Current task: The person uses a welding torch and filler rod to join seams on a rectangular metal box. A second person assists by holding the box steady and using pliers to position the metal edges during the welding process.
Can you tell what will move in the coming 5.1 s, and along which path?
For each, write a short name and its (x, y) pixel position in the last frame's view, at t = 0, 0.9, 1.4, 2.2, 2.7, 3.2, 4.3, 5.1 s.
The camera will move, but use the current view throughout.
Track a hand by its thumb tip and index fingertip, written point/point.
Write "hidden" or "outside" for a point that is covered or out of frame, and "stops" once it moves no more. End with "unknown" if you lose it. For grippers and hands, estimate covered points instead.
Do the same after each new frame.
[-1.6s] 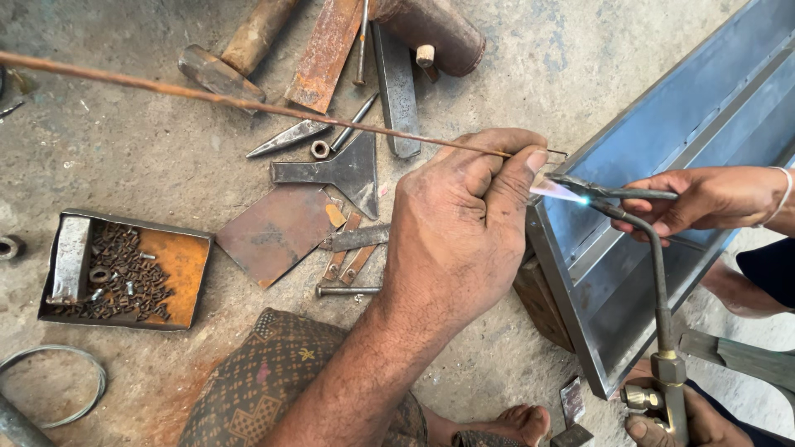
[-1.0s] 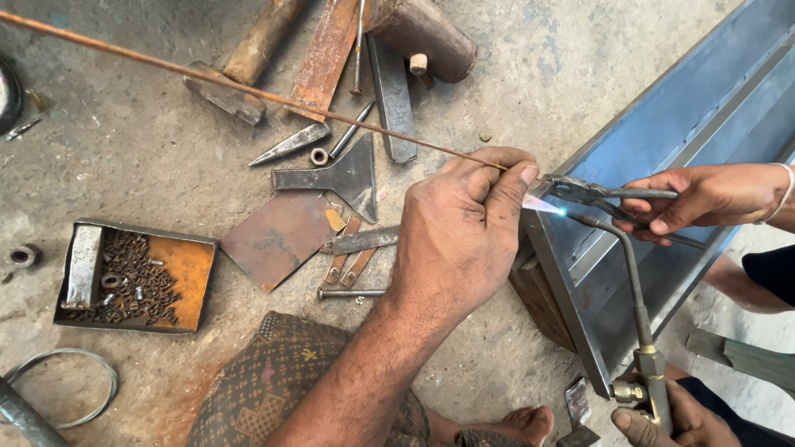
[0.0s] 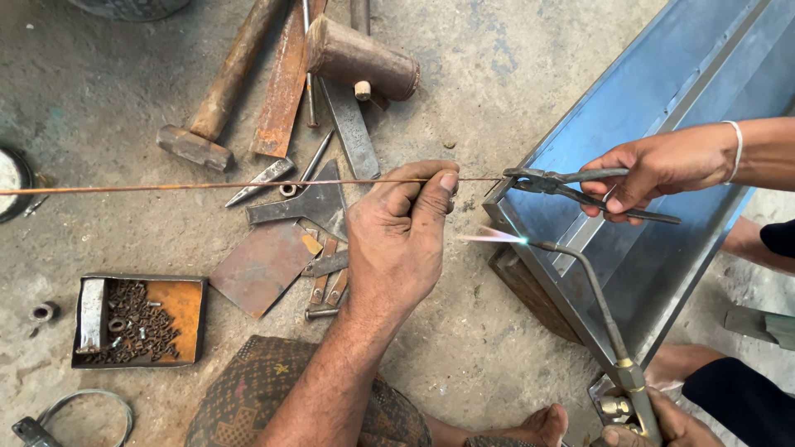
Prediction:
gas welding torch: (615, 335) (610, 320) (608, 333) (598, 347) (593, 351) (589, 359) stops
long thin copper-colored filler rod: (255, 185) (254, 185) (258, 191) (299, 145) (320, 156) (320, 152) (329, 138) (349, 144)
left hand: (448, 176)/(453, 177) (458, 182)/(467, 180) (461, 179)/(471, 177) (487, 200)/(495, 196) (483, 195)/(489, 189) (486, 195)/(494, 189) (494, 201)/(500, 204) (496, 200)/(499, 203)
right hand: (599, 220)/(588, 216) (594, 217)/(587, 213) (621, 222)/(600, 218) (637, 247)/(628, 249) (632, 239)/(621, 244) (576, 429)/(584, 398) outside/(593, 417) outside/(593, 421)

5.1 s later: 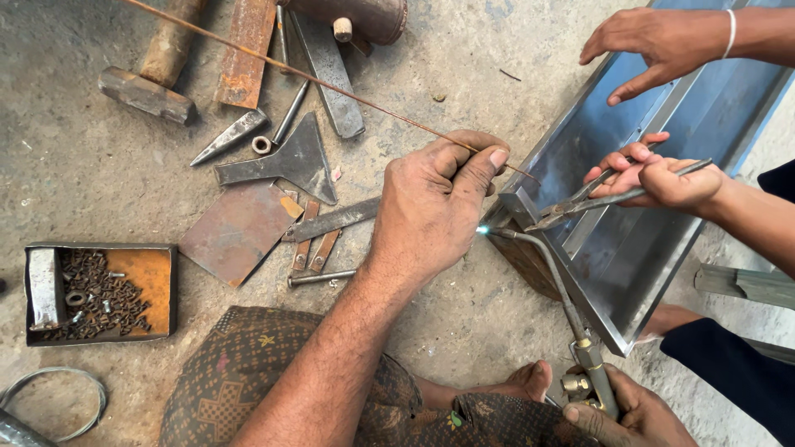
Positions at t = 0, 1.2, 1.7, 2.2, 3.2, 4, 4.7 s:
gas welding torch: (574, 319) (587, 319) (584, 321) (581, 332) (580, 311) (595, 315) (596, 313)
long thin copper-colored filler rod: (330, 87) (332, 92) (291, 87) (283, 90) (703, 333) (675, 348) (672, 345)
left hand: (499, 153)/(500, 157) (493, 159)/(495, 157) (494, 155)/(496, 151) (504, 152)/(505, 149) (618, 390)/(554, 365) (622, 394)/(569, 364) (620, 393)/(572, 364)
right hand: (568, 403)/(576, 375) (578, 393)/(585, 369) (577, 401)/(584, 379) (574, 418)/(581, 390) (583, 408)/(582, 350) (512, 219)/(534, 200) (514, 220)/(538, 201)

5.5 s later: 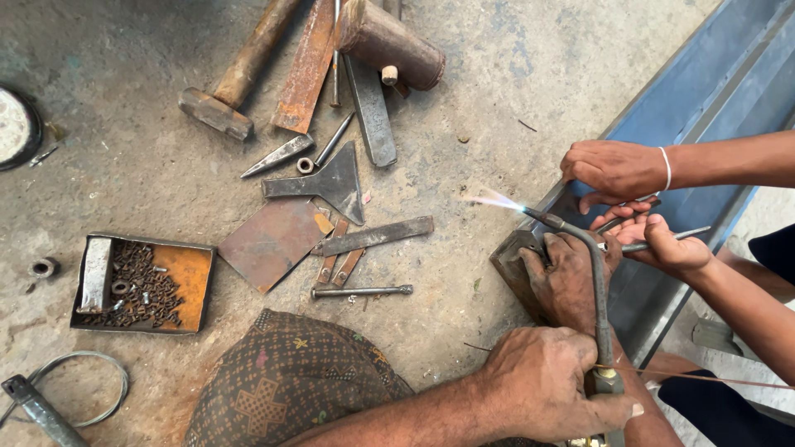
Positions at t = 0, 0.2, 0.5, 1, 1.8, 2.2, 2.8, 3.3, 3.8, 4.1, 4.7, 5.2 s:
gas welding torch: (604, 341) (604, 343) (603, 342) (595, 336) (590, 350) (610, 351) (577, 324) (573, 322) stops
long thin copper-colored filler rod: (658, 372) (657, 373) (657, 372) (655, 359) (584, 347) (539, 172) (474, 126) (478, 115) (484, 124) (486, 128) (489, 129) (492, 128)
left hand: (627, 417)/(578, 385) (628, 418)/(580, 384) (628, 417)/(580, 385) (620, 402)/(576, 371) (618, 368)/(597, 354) (603, 217)/(588, 229) (556, 202)/(548, 207) (558, 207)/(548, 208) (561, 212)/(556, 208) (564, 212)/(558, 209) (565, 215)/(562, 210) (569, 215)/(565, 210)
right hand: (545, 241)/(560, 215) (616, 200)/(573, 203) (622, 202)/(582, 201) (593, 319)/(602, 292) (581, 428)/(579, 401) (603, 412)/(607, 415) (572, 374)/(575, 388) (569, 367)/(573, 385) (568, 365)/(571, 386) (565, 365)/(566, 379) stops

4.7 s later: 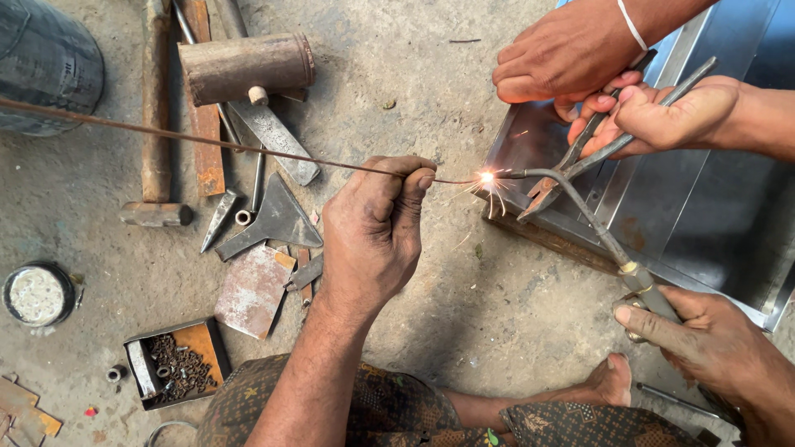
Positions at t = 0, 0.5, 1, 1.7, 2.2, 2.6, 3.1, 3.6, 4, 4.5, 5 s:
gas welding torch: (617, 252) (617, 251) (618, 252) (619, 252) (619, 253) (618, 252) (620, 253) (576, 290) (562, 299) (531, 288) (532, 287)
long thin copper-colored filler rod: (242, 147) (243, 144) (248, 145) (251, 149) (258, 151) (260, 152) (262, 166) (218, 230) (233, 271) (343, 256) (341, 298)
left hand: (430, 176)/(426, 172) (433, 174)/(429, 170) (436, 176)/(431, 169) (443, 177)/(439, 172) (442, 175)/(438, 168) (443, 175)/(439, 168) (433, 169)/(429, 166) (346, 184)/(353, 179) (317, 220)/(331, 221) (304, 274)/(314, 260) (300, 302)/(310, 306)
right hand: (622, 311)/(635, 325) (621, 311)/(633, 324) (621, 310)/(635, 326) (622, 312)/(636, 326) (622, 307)/(634, 326) (621, 307)/(627, 319) (628, 316)/(639, 325) (594, 350)/(608, 355) (581, 352)/(588, 345) (621, 152)/(592, 166) (620, 123)/(591, 127)

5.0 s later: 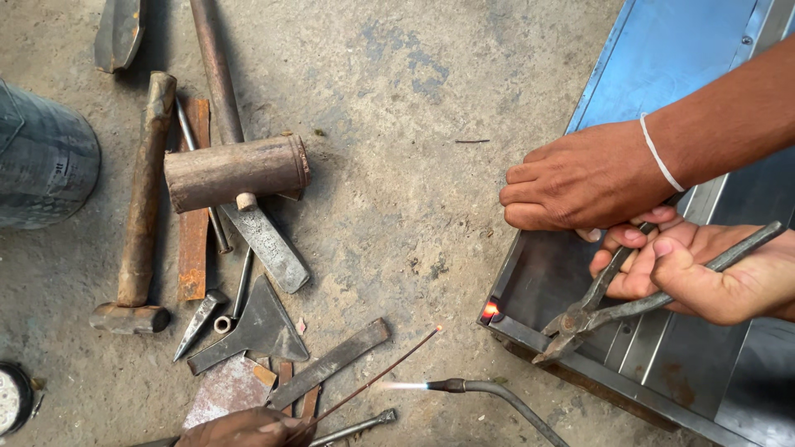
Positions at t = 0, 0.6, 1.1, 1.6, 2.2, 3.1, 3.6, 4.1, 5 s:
gas welding torch: (553, 436) outside (612, 445) outside (750, 424) (739, 427) (728, 422) (729, 420) (720, 421)
long thin copper-colored filler rod: (329, 412) (232, 407) (151, 324) (157, 289) (236, 277) (236, 279) (239, 277) (241, 274) (221, 286)
left hand: (280, 420)/(293, 422) (313, 366)/(326, 361) (338, 349)/(350, 353) (355, 363)/(358, 357) (377, 364)/(370, 368) (384, 369)/(381, 363) (386, 368)/(387, 354) (394, 365)/(396, 351) (391, 364)/(393, 355)
right hand: (652, 242)/(618, 243) (661, 231)/(602, 236) (663, 211)/(601, 234) (683, 194)/(608, 225) outside outside outside outside outside

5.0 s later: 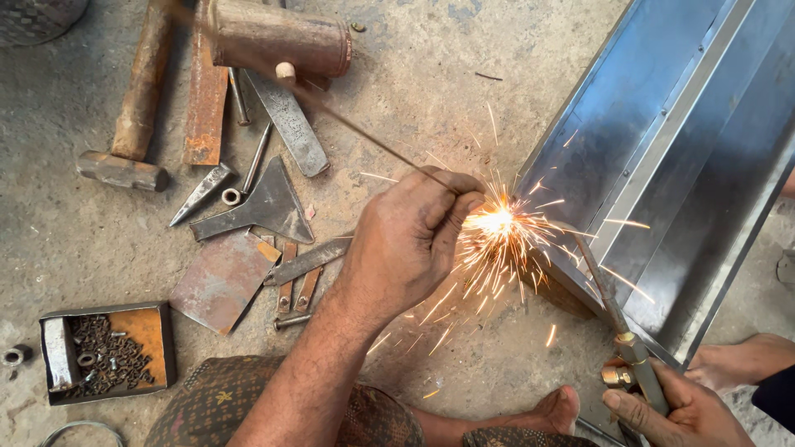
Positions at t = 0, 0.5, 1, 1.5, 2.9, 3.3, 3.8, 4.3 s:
gas welding torch: (616, 318) (635, 325) (624, 319) (617, 315) (612, 315) (628, 329) (620, 315) (613, 310)
long thin copper-colored filler rod: (333, 115) (311, 112) (317, 111) (335, 113) (323, 114) (295, 156) (284, 145) (288, 143)
left hand: (473, 199)/(473, 195) (474, 200)/(473, 194) (479, 202)/(477, 196) (482, 203)/(481, 197) (486, 208)/(490, 195) (488, 203)/(496, 194) (492, 213)/(499, 197) (494, 215)/(501, 200)
right hand: (611, 393)/(617, 370) (629, 405)/(634, 378) (620, 396)/(628, 375) (619, 395)/(619, 375) (614, 393)/(617, 378) (627, 411)/(626, 384) (619, 394)/(620, 374) (616, 388)/(615, 372)

